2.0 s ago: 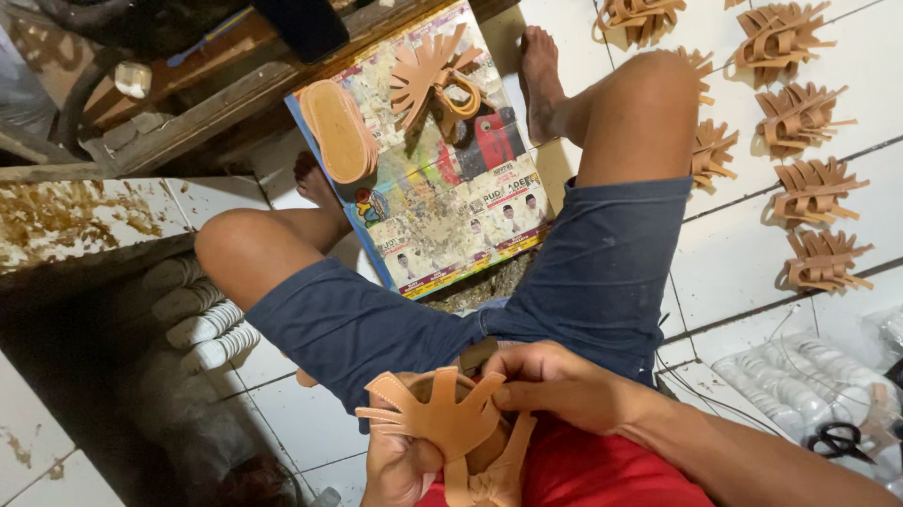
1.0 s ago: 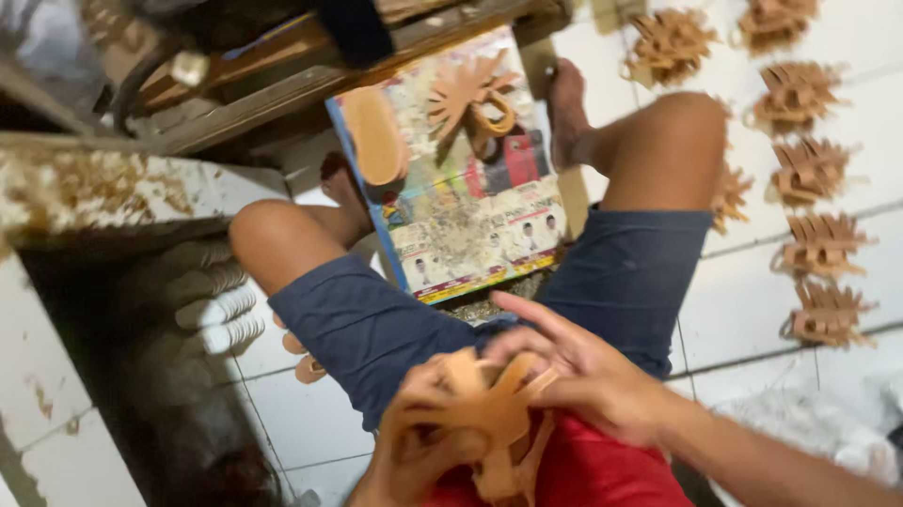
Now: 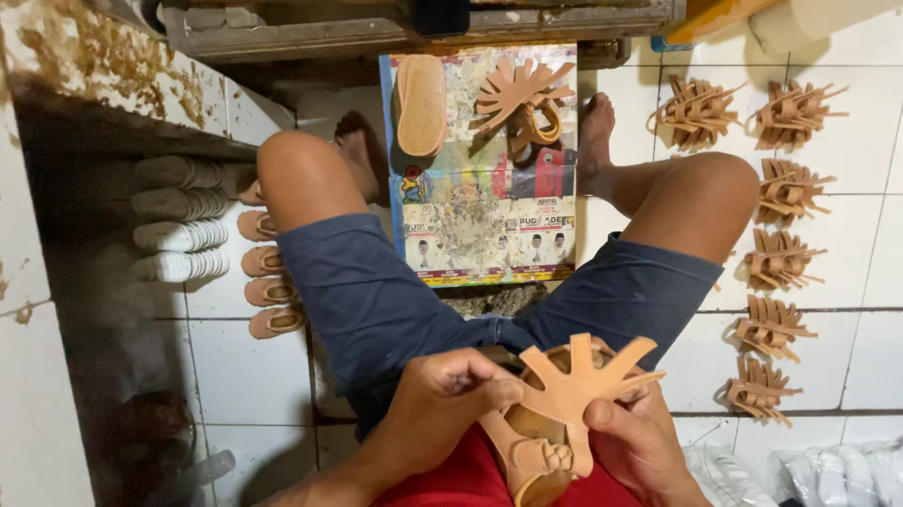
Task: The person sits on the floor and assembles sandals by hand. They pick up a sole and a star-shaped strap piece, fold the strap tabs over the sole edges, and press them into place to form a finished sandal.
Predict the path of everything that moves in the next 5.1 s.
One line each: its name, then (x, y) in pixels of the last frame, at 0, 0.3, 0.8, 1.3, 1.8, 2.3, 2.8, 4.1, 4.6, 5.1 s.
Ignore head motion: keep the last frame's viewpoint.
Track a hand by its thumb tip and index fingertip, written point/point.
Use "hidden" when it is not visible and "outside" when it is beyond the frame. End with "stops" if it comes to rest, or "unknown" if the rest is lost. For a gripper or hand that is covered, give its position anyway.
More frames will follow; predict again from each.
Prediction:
tan strappy sandal on a wooden last: (553, 415) (542, 401) (495, 364) (547, 410) (551, 426) (522, 415) (510, 424) (506, 437) (517, 455) (516, 481)
left hand: (506, 389)/(506, 390) (492, 359)/(504, 363) (452, 328)/(476, 314) (504, 370)/(506, 380) (518, 383)/(535, 349) (501, 413)/(515, 312) (506, 395)/(503, 363) (505, 426)/(508, 374) (513, 480)/(502, 417) (480, 501)/(499, 461)
right hand: (598, 408)/(571, 360) (582, 380)/(556, 341) (511, 347)/(504, 305) (596, 388)/(556, 340) (609, 426)/(569, 373) (545, 423)/(541, 323) (550, 358)/(550, 346) (543, 385)/(529, 368) (559, 455)/(546, 426) (559, 503)/(543, 466)

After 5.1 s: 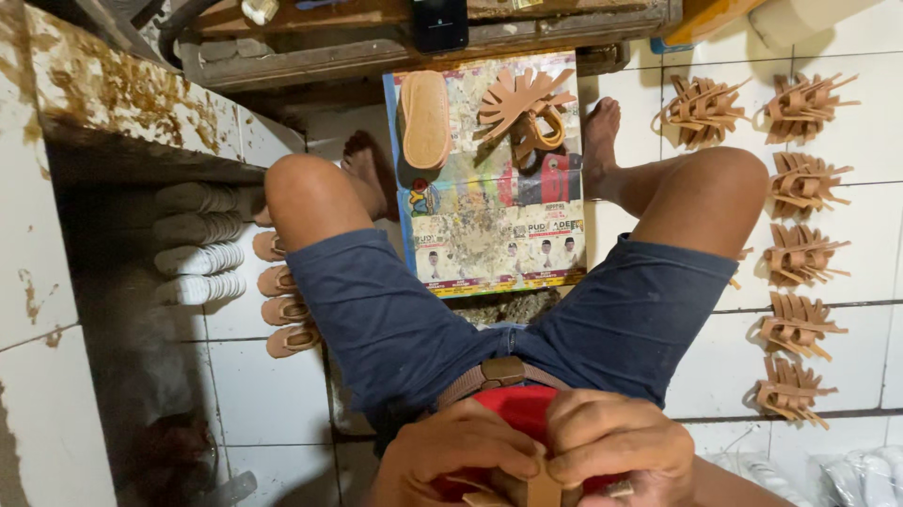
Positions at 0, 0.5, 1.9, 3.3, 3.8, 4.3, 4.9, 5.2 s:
tan strappy sandal on a wooden last: (536, 487) (529, 470) (511, 469) (535, 439) (548, 444) (551, 437) (540, 450) (544, 446)
left hand: outside/(519, 468) (521, 496)/(515, 450) (484, 468)/(499, 408) (534, 434)/(509, 338) (516, 399)/(516, 399) (526, 392)/(553, 332) (532, 397)/(539, 391) (535, 386)/(562, 370)
right hand: outside/(563, 470) (570, 468)/(553, 434) (530, 424)/(426, 349) (584, 400)/(576, 301) (585, 433)/(567, 375) (591, 436)/(574, 343) (577, 462)/(582, 301) (576, 455)/(580, 301)

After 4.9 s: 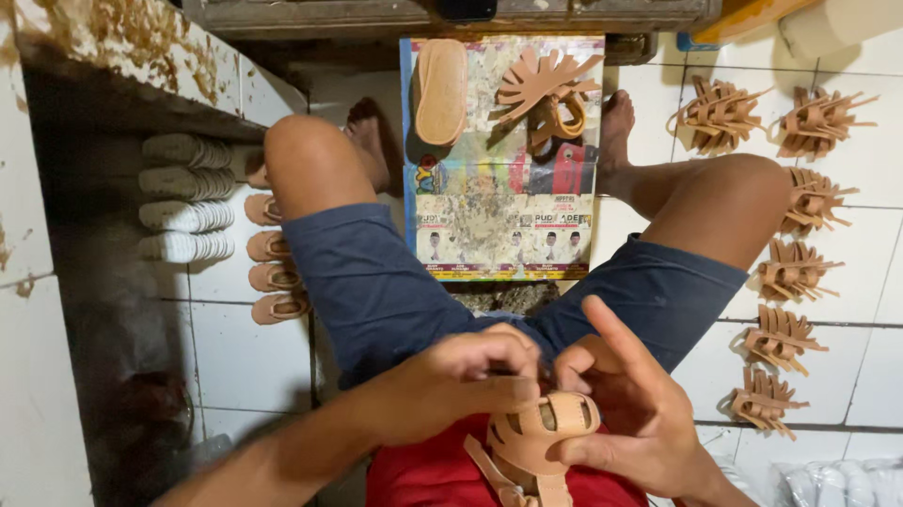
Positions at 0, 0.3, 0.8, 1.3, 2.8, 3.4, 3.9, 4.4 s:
tan strappy sandal on a wooden last: (536, 448) (539, 443) (493, 275) (529, 268) (566, 166) (390, 216) (399, 228) (399, 229)
left hand: (533, 395)/(539, 388) (535, 383)/(561, 368) (475, 273)/(493, 259) (507, 257)/(524, 243) (544, 228)/(514, 207) (398, 227)/(383, 207) stops
right hand: (573, 464)/(592, 301) (572, 456)/(590, 300) (518, 371)/(576, 272) (548, 308)/(585, 262) (585, 217)/(568, 219) (401, 220)/(392, 201) (405, 194)/(404, 192) (400, 215)/(409, 205)

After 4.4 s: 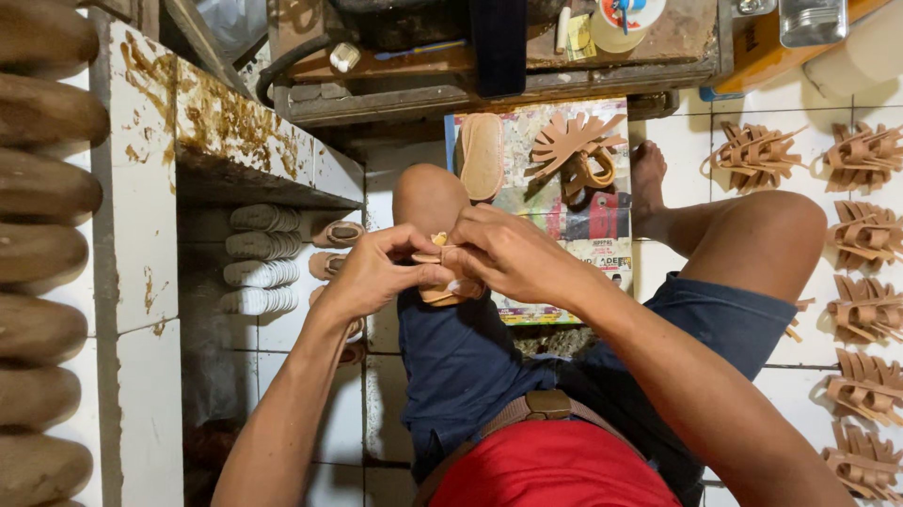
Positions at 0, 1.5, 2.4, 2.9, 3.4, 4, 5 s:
tan strappy sandal on a wooden last: (449, 273) (463, 306) (472, 302) (508, 258) (536, 263) (526, 282) (467, 278)
left hand: (444, 273)/(437, 259) (459, 333)/(443, 320) (466, 337)/(450, 323) (459, 306)/(504, 285) (483, 294)/(546, 282) (481, 297)/(520, 300) (464, 308)/(441, 298)
right hand: (450, 260)/(457, 251) (464, 328)/(467, 273) (467, 274)/(456, 244) (496, 209)/(484, 216) (520, 209)/(517, 223) (521, 256)/(551, 235) (475, 274)/(462, 255)

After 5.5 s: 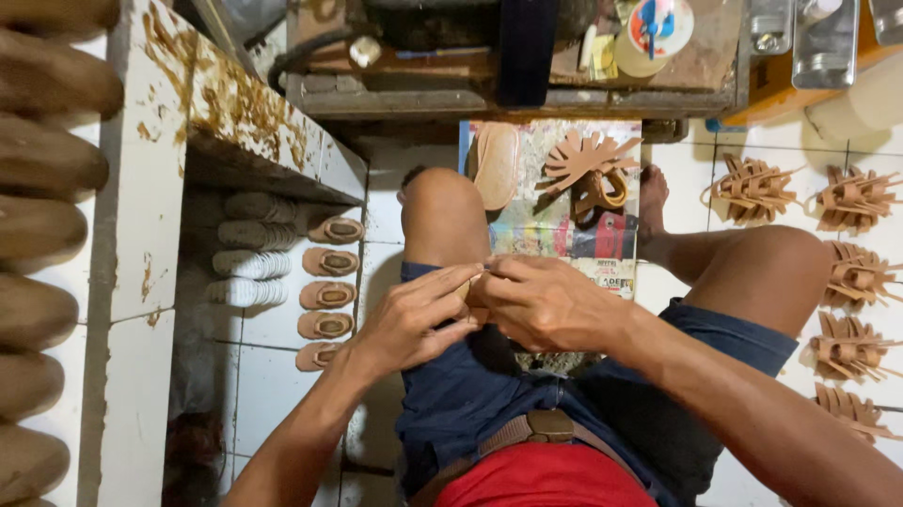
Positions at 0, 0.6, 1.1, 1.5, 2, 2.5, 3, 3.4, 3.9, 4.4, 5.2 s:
tan strappy sandal on a wooden last: (480, 293) (557, 244) (542, 253) (548, 263) (531, 267) (501, 255) (466, 238) (460, 231) (448, 258) (469, 273) (516, 286)
left hand: (472, 325)/(462, 304) (542, 319)/(499, 253) (523, 302)/(525, 229) (528, 307)/(526, 228) (529, 312)/(520, 245) (507, 292)/(485, 224) (451, 244)/(460, 203) (453, 233)/(448, 182) (441, 257)/(444, 235) (405, 271)/(412, 215) (475, 243)/(527, 236)
right hand: (497, 322)/(475, 303) (527, 317)/(541, 248) (522, 337)/(537, 250) (553, 328)/(545, 255) (548, 304)/(528, 268) (523, 288)/(507, 251) (519, 248)/(505, 199) (484, 227)/(475, 183) (471, 258)/(454, 222) (500, 314)/(495, 272) (575, 316)/(577, 291)

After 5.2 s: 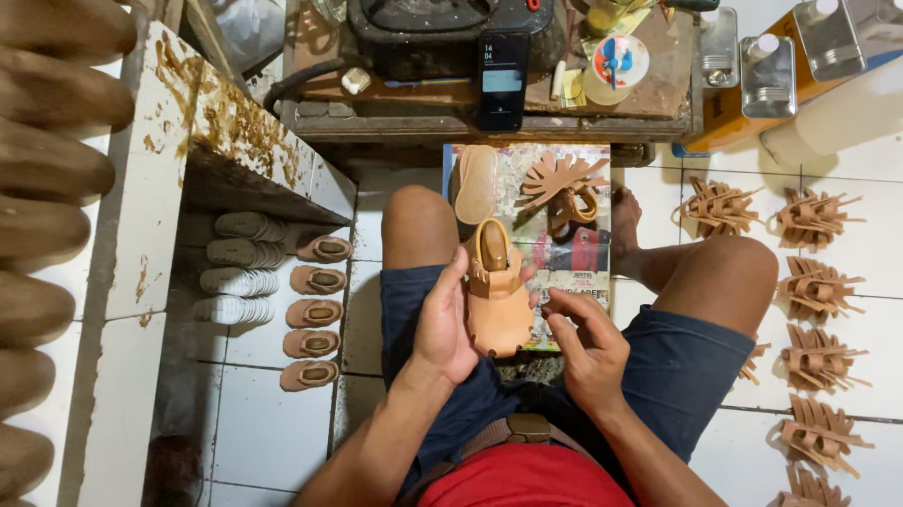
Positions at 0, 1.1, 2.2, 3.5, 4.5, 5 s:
tan strappy sandal on a wooden last: (495, 290) (498, 379) (336, 370) (299, 413) stops
left hand: (456, 250)/(505, 244) (502, 423)/(516, 337) (311, 366)/(323, 346) (352, 360)/(355, 349) unknown
right hand: (552, 321)/(553, 296) (512, 358)/(519, 370) (538, 303)/(529, 325) (432, 302)/(431, 294) (458, 278)/(455, 286) (459, 291)/(460, 299)

